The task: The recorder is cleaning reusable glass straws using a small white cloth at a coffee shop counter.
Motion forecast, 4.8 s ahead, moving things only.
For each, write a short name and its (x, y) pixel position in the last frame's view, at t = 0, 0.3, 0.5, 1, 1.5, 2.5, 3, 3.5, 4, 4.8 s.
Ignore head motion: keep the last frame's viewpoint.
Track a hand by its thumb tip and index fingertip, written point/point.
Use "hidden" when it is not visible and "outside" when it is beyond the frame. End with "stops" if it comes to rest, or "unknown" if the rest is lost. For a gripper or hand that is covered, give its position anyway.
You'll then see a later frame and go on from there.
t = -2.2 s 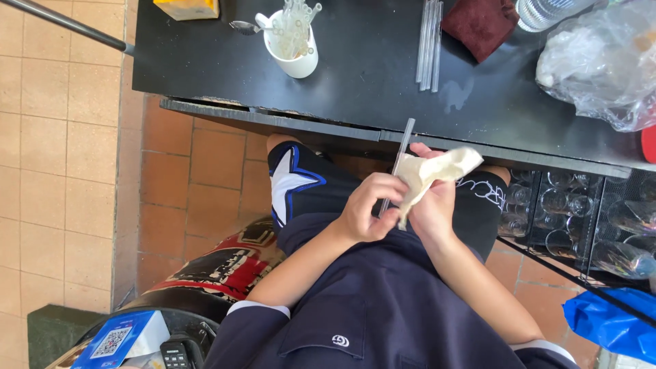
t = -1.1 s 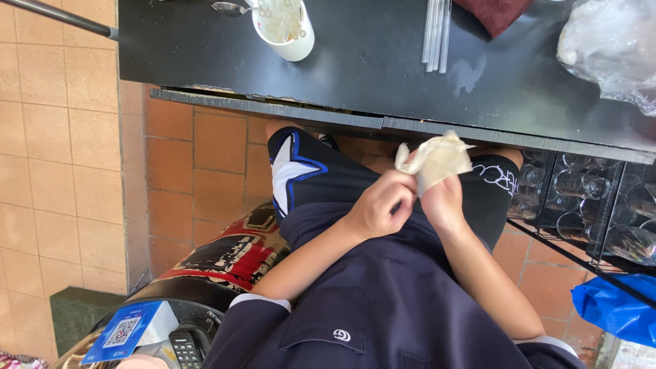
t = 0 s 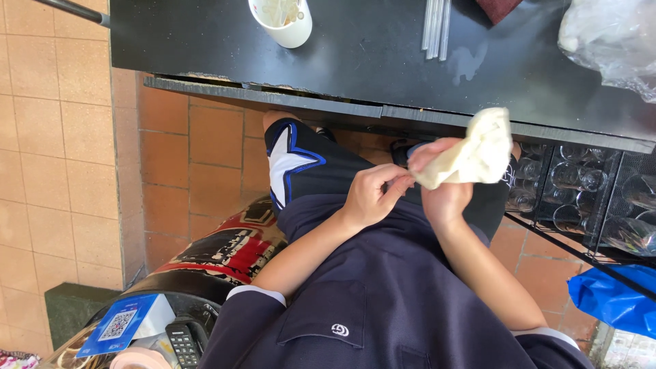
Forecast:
clear glass straw: (436, 169) (439, 166) (445, 169) (451, 154) (442, 167) (442, 166) (441, 146) (383, 159) (356, 156) (378, 162)
small white cloth: (474, 154) (459, 153) (486, 149) (443, 165) (470, 153) (458, 157) (435, 163) (395, 181) (386, 185) (395, 181)
left hand: (409, 179)/(410, 181) (410, 182)/(408, 184) (416, 187)/(414, 187) (410, 183)/(409, 181) (417, 187)/(413, 188) (415, 186)/(404, 190) (409, 184)/(407, 184) (376, 144)/(389, 128) (329, 124)/(332, 118) (370, 151)/(372, 142)
right hand: (448, 156)/(437, 149) (451, 145)/(437, 133) (501, 130)/(482, 134) (459, 150)/(437, 132) (491, 129)/(472, 128) (479, 137)/(451, 136) (444, 149)/(418, 150) (396, 174)/(376, 180) (383, 182)/(370, 195) (392, 175)/(379, 185)

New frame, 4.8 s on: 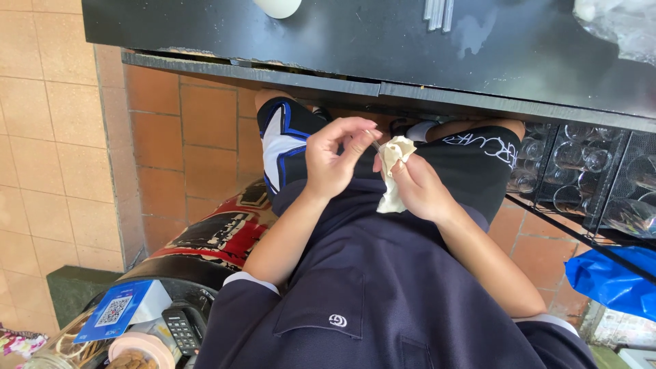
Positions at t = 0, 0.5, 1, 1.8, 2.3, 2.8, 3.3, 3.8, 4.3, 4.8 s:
clear glass straw: (377, 147) (371, 141) (386, 145) (379, 146) (376, 144) (369, 141) (403, 143) (437, 145) (447, 144) (444, 121)
small white cloth: (395, 166) (398, 172) (395, 157) (396, 162) (397, 160) (397, 165) (408, 152) (453, 140) (474, 133) (435, 144)
left hand: (369, 135)/(371, 125) (353, 120)/(354, 109) (378, 141)/(379, 127) (369, 135)/(370, 122) (363, 129)/(364, 118) (352, 124)/(352, 107) (389, 146)/(394, 129) (413, 174)/(410, 185) (418, 174)/(405, 182) (409, 167)/(405, 168)
right hand: (392, 160)/(378, 170) (394, 157)/(382, 176) (394, 146)/(380, 163) (392, 149)/(380, 163) (391, 150)/(380, 164) (390, 156)/(383, 171) (403, 141)/(394, 159) (467, 116)/(436, 109) (507, 102)/(468, 94) (457, 123)/(423, 122)

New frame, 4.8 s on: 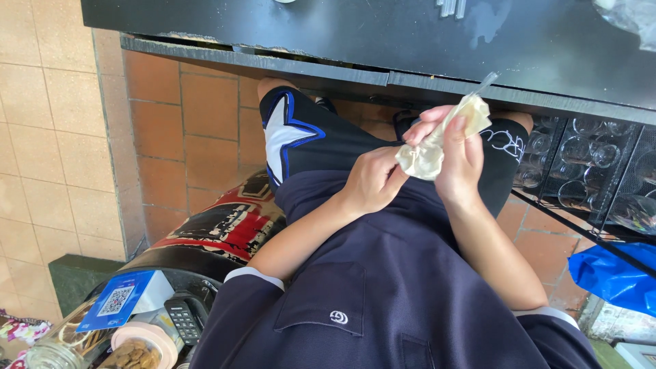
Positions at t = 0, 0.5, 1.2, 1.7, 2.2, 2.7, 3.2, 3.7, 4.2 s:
clear glass straw: (451, 116) (442, 115) (384, 145) (353, 136) (395, 155) (396, 153) (374, 142) (381, 150) (373, 161)
small white cloth: (441, 139) (438, 134) (400, 163) (395, 164) (413, 151) (402, 159) (388, 171) (391, 184) (383, 186)
left hand: (414, 163)/(409, 164) (409, 167)/(410, 165) (371, 126)/(387, 110) (319, 108)/(327, 96) (377, 142)/(384, 130) (385, 146)/(387, 135) (364, 133)/(368, 123) (376, 138)/(375, 132) (371, 149)/(357, 158)
right hand: (465, 118)/(429, 117) (449, 123)/(415, 127) (399, 158)/(384, 172) (395, 160)/(379, 174) (420, 138)/(435, 131) (413, 153)/(425, 144) (387, 158)/(383, 165) (392, 167)/(378, 182) (379, 171)/(372, 185)

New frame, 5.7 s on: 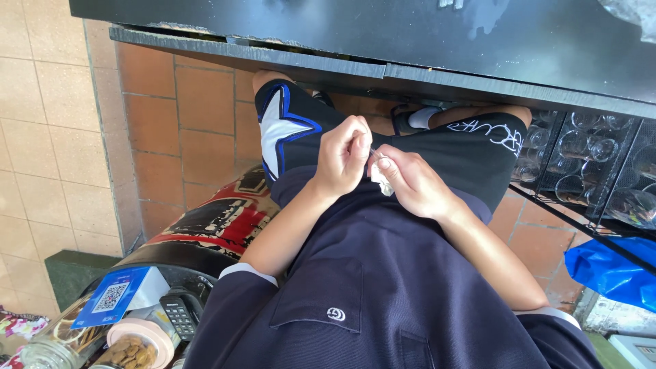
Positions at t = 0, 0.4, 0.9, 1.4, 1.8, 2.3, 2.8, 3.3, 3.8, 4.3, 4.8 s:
clear glass straw: (373, 153) (342, 141) (376, 148) (427, 124) (439, 143) (455, 118) (462, 115) (456, 113) (447, 126) (456, 113) (443, 84)
small white cloth: (380, 176) (375, 178) (381, 177) (422, 138) (461, 111) (466, 109) (475, 109) (449, 118) (482, 102) (456, 116) (417, 139)
left hand: (368, 137)/(362, 148) (315, 111)/(316, 122) (374, 135)/(362, 141) (402, 153)/(399, 151) (422, 169)/(413, 175) (427, 153)/(406, 159) (411, 144)/(405, 161) (411, 145)/(403, 147) (409, 153)/(403, 158) (399, 148)/(410, 160) (387, 143)/(401, 164)
right hand: (377, 159)/(372, 170) (371, 163)/(365, 176) (381, 156)/(374, 168) (438, 120)/(415, 131) (487, 94)/(463, 99) (489, 97)/(461, 80) (503, 101)/(478, 87) (465, 111)/(448, 95) (512, 92)/(492, 73) (478, 102)/(456, 85) (425, 135)/(460, 106)

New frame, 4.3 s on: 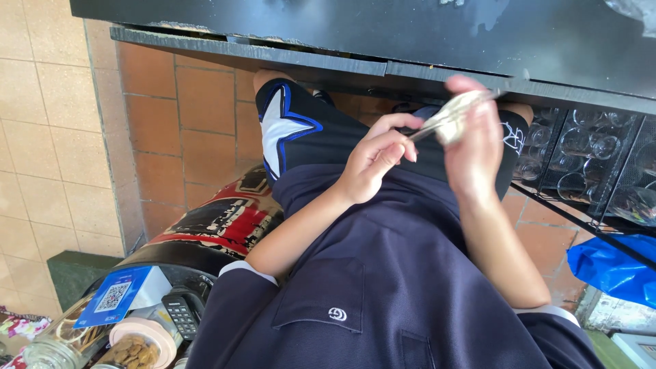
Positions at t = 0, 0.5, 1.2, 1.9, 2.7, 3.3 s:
clear glass straw: (456, 113) (443, 84) (451, 93) (440, 86) (461, 110) (454, 122)
small white cloth: (456, 116) (417, 139) (423, 122) (423, 126) (441, 127) (480, 113)
left hand: (399, 148)/(411, 160) (387, 143)/(402, 164) (400, 146)/(408, 152) (405, 144)/(406, 141) (410, 152)/(409, 154) (410, 157)/(406, 165)
right hand: (478, 102)/(457, 84) (425, 134)/(461, 105) (428, 128)/(431, 102) (444, 123)/(419, 109) (447, 127)/(456, 98) (486, 100)/(470, 105)

